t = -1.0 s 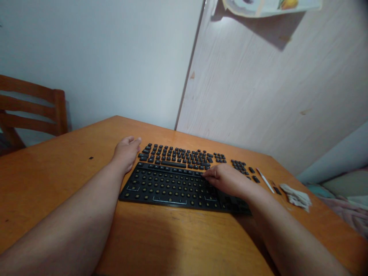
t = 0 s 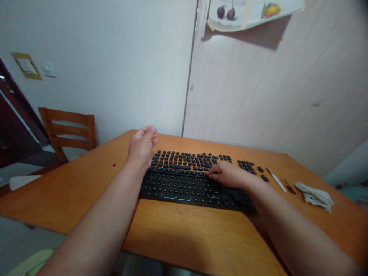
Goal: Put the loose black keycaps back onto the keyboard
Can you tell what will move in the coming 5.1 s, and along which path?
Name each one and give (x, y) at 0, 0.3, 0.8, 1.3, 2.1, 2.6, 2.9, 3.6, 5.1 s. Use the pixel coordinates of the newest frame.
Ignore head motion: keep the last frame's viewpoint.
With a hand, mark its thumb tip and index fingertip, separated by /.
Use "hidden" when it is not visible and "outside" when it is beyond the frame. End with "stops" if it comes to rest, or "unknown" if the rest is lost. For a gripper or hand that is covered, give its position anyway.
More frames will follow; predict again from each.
left hand: (156, 128)/(155, 129) (159, 126)/(163, 131) (193, 162)/(192, 166) (195, 177)/(194, 173) (196, 176)/(194, 174) stops
right hand: (212, 177)/(206, 180) (214, 173)/(209, 176) (216, 176)/(206, 176) (215, 175)/(205, 175) (214, 176)/(205, 177) (214, 176)/(205, 177) (214, 176)/(204, 177) (219, 159)/(215, 161) (205, 155)/(204, 154)

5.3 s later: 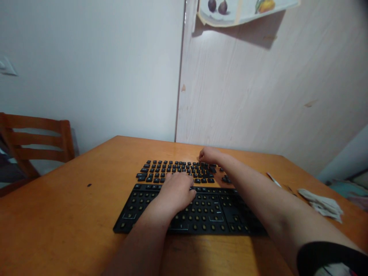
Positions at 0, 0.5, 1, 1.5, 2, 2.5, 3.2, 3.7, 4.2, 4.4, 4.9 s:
small black keycap: (200, 160) (208, 171) (210, 186) (210, 187) stops
right hand: (201, 162)/(200, 161) (209, 171)/(207, 172) (213, 188)/(210, 190) (212, 189)/(210, 192) (212, 190)/(212, 192) (212, 190)/(212, 192) (217, 192)/(212, 196) (217, 192)/(214, 197) (218, 192)/(217, 199) (219, 192)/(217, 199) (218, 190)/(214, 194)

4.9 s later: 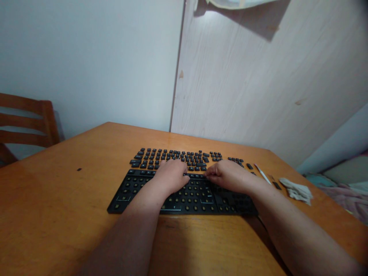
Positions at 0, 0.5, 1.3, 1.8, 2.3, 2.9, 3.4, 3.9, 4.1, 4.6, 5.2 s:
small black keycap: (200, 152) (200, 152) (199, 151) (199, 151) (199, 151) (203, 153) (208, 173) (208, 176) stops
right hand: (210, 177)/(206, 181) (216, 158)/(213, 159) (201, 152)/(200, 150) (200, 153)/(200, 152) (200, 153)/(200, 152) (204, 153)/(203, 153) (212, 175)/(208, 176) (209, 178)/(206, 179) (210, 178)/(207, 179) (209, 177)/(208, 179) (210, 177)/(211, 181)

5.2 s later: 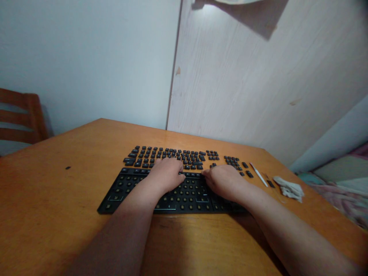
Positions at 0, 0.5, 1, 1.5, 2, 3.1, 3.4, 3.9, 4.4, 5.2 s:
right hand: (206, 175)/(207, 180) (211, 184)/(202, 174) (209, 188)/(201, 173) (208, 188)/(201, 174) (211, 183)/(206, 179) (213, 181)/(204, 179) (214, 180)/(204, 179) (215, 179)/(204, 180) (215, 175)/(205, 175) (217, 149)/(214, 148)

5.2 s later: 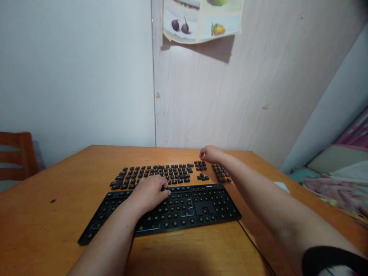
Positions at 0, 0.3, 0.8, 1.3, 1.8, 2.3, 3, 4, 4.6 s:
small black keycap: (201, 159) (198, 160) (196, 161) (196, 162) (194, 159) (196, 179) (195, 187) stops
right hand: (203, 160)/(200, 159) (198, 162)/(197, 160) (197, 163)/(197, 162) (197, 164)/(196, 162) (195, 161)/(195, 160) (198, 180)/(198, 181) (199, 188)/(197, 189) stops

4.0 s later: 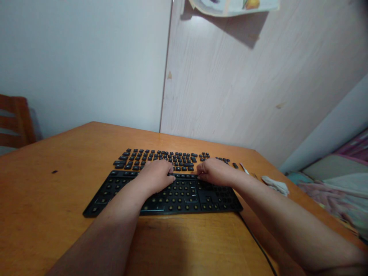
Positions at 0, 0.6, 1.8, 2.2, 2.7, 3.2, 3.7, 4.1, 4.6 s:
right hand: (201, 177)/(201, 179) (201, 176)/(199, 177) (207, 181)/(200, 181) (207, 180)/(199, 180) (206, 181)/(200, 181) (210, 163)/(206, 162) (207, 153)/(205, 152) stops

